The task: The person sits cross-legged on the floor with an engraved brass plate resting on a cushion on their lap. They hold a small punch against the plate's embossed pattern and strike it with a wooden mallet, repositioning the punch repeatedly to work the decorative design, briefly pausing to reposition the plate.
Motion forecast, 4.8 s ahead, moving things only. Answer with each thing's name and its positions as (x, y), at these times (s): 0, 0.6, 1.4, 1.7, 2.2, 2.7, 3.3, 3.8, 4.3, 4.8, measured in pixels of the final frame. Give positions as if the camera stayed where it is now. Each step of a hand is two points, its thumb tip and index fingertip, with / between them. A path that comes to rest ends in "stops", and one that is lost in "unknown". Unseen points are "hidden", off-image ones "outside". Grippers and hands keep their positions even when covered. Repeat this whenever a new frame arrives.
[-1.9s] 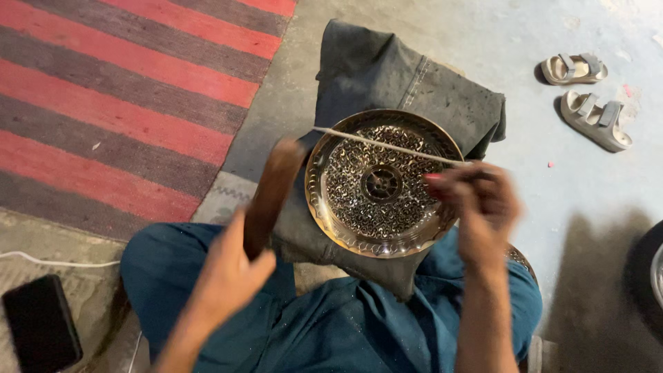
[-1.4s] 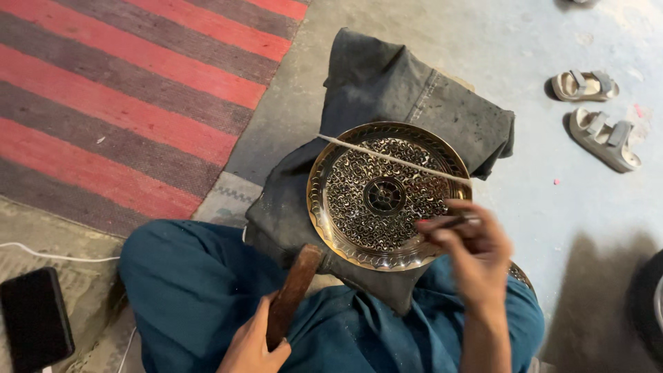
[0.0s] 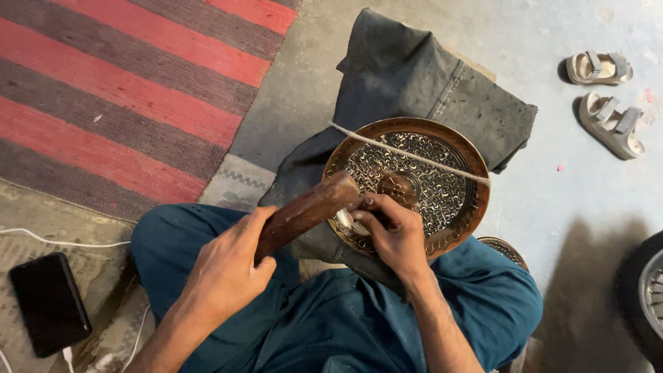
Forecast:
wooden mallet: (288, 224) (271, 214) (277, 206) (267, 205) (277, 196) (274, 187) (273, 196) (229, 218) (277, 232) (282, 217)
small metal punch: (357, 204) (359, 208) (356, 205) (356, 207) (355, 204) (356, 202) (354, 203) (371, 196) (369, 193) (378, 202)
left hand: (270, 257)/(269, 209) (265, 237)/(282, 181) (266, 223)/(285, 169) (260, 218)/(288, 172) (265, 211)/(287, 165) (257, 218)/(265, 166) (261, 214)/(282, 166) (284, 249)/(264, 207) (276, 266)/(264, 223) (270, 249)/(267, 200)
right hand: (357, 215)/(357, 200) (357, 218)/(359, 202) (354, 216)/(355, 201) (354, 217)/(353, 201) (355, 219)/(353, 204) (354, 215)/(353, 196) (352, 217)/(349, 201) (366, 206)/(363, 193) (364, 202)/(364, 190) (366, 207)/(371, 196)

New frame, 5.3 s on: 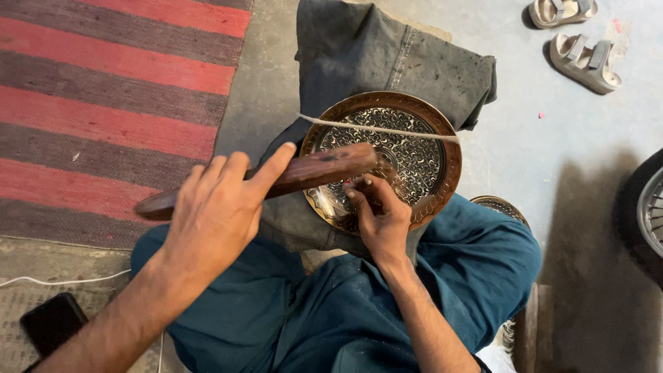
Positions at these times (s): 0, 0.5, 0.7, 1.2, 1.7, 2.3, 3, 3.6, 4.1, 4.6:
wooden mallet: (264, 181) (274, 176) (270, 173) (281, 163) (288, 163) (261, 172) (241, 179) (250, 188) (266, 215) (264, 220)
small metal punch: (363, 183) (362, 185) (362, 184) (361, 183) (359, 184) (351, 189) (388, 183) (344, 174) (336, 175) (336, 177)
left hand: (256, 196)/(286, 139) (259, 184)/(299, 136) (268, 181)/(304, 138) (259, 174)/(298, 128) (261, 180)/(293, 132) (261, 187)/(287, 136) (267, 215)/(246, 170) (279, 231)/(258, 204) (267, 254)/(244, 213) (268, 237)/(254, 188)
right hand: (353, 192)/(358, 177) (351, 192)/(355, 181) (351, 192)/(355, 180) (352, 192)/(355, 177) (351, 193)/(354, 179) (351, 194)/(353, 177) (386, 180)/(389, 167) (345, 186)/(339, 170) (339, 189)/(335, 173) (339, 186)/(333, 170)

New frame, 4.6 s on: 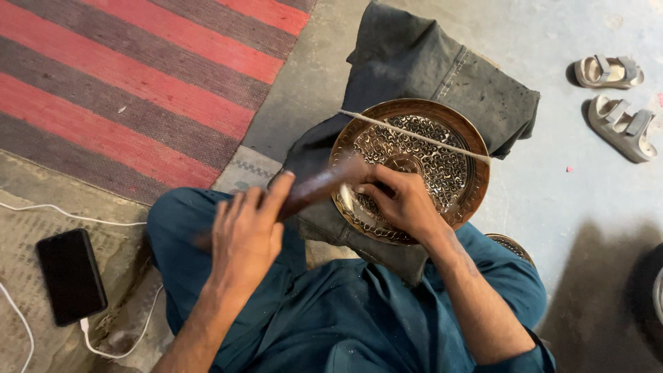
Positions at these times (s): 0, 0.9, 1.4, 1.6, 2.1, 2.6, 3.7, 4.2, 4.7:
wooden mallet: (284, 203) (283, 195) (291, 183) (291, 186) (288, 198) (287, 191) (285, 201) (286, 184) (292, 174)
left hand: (282, 221)/(283, 170) (277, 213)/(282, 165) (281, 215)/(282, 166) (280, 214)/(283, 166) (284, 216)/(280, 165) (279, 216)/(281, 167) (278, 222)/(283, 169) (276, 216)/(278, 166) (279, 210)/(268, 159)

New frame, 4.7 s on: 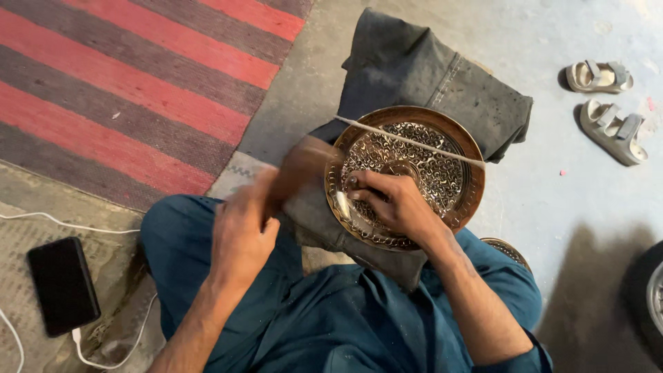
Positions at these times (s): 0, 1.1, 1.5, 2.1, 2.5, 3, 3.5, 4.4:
wooden mallet: (288, 180) (242, 243) (273, 233) (302, 182) (292, 190) (282, 191) (286, 195) (275, 192)
small metal punch: (353, 182) (383, 194) (369, 193) (368, 197) (368, 197) (367, 200) (366, 204) (362, 199)
left hand: (275, 216)/(264, 165) (256, 273)/(240, 240) (274, 267)/(263, 224) (287, 217)/(303, 155) (272, 207)/(302, 156) (268, 203)/(298, 159) (279, 207)/(299, 156) (266, 202)/(291, 162)
right hand: (356, 196)/(351, 181) (383, 204)/(382, 189) (363, 206)/(364, 191) (362, 209)/(364, 195) (362, 209)/(364, 192) (363, 210)/(364, 192) (362, 210)/(362, 196) (361, 212)/(358, 195)

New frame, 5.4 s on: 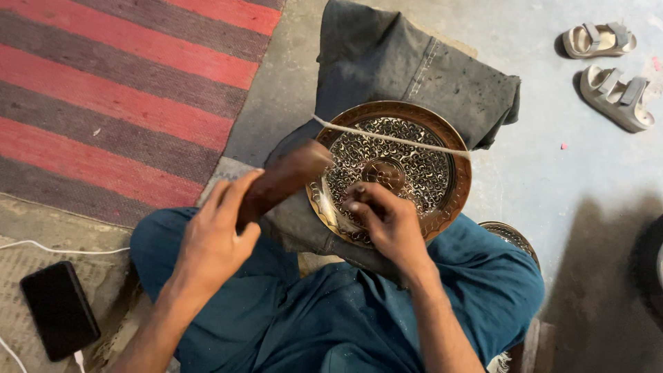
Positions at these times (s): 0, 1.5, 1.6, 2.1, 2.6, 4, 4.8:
wooden mallet: (269, 193) (272, 212) (270, 207) (261, 192) (279, 217) (274, 210) (272, 191)
left hand: (253, 224)/(254, 172) (269, 230)/(267, 176) (265, 228)/(269, 177) (265, 229)/(268, 177) (269, 251)/(261, 202) (265, 230)/(280, 178) (256, 226)/(259, 178)

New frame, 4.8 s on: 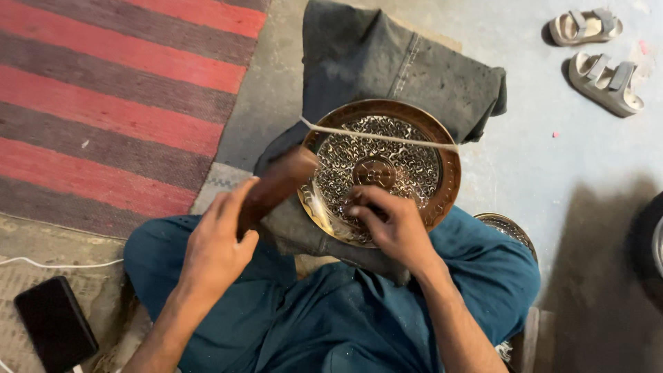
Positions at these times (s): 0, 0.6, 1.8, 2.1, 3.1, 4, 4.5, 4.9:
wooden mallet: (264, 195) (285, 214) (276, 204) (282, 203) (281, 206) (280, 191) (279, 212) (282, 198)
small metal punch: (352, 198) (369, 201) (364, 204) stops
left hand: (250, 230)/(251, 182) (270, 251)/(269, 201) (270, 218)/(290, 170) (271, 221)/(287, 170) (273, 226)/(287, 176) (272, 226)/(281, 176) stops
right hand: (355, 212)/(353, 194) (366, 213)/(366, 195) (363, 214)/(361, 197) stops

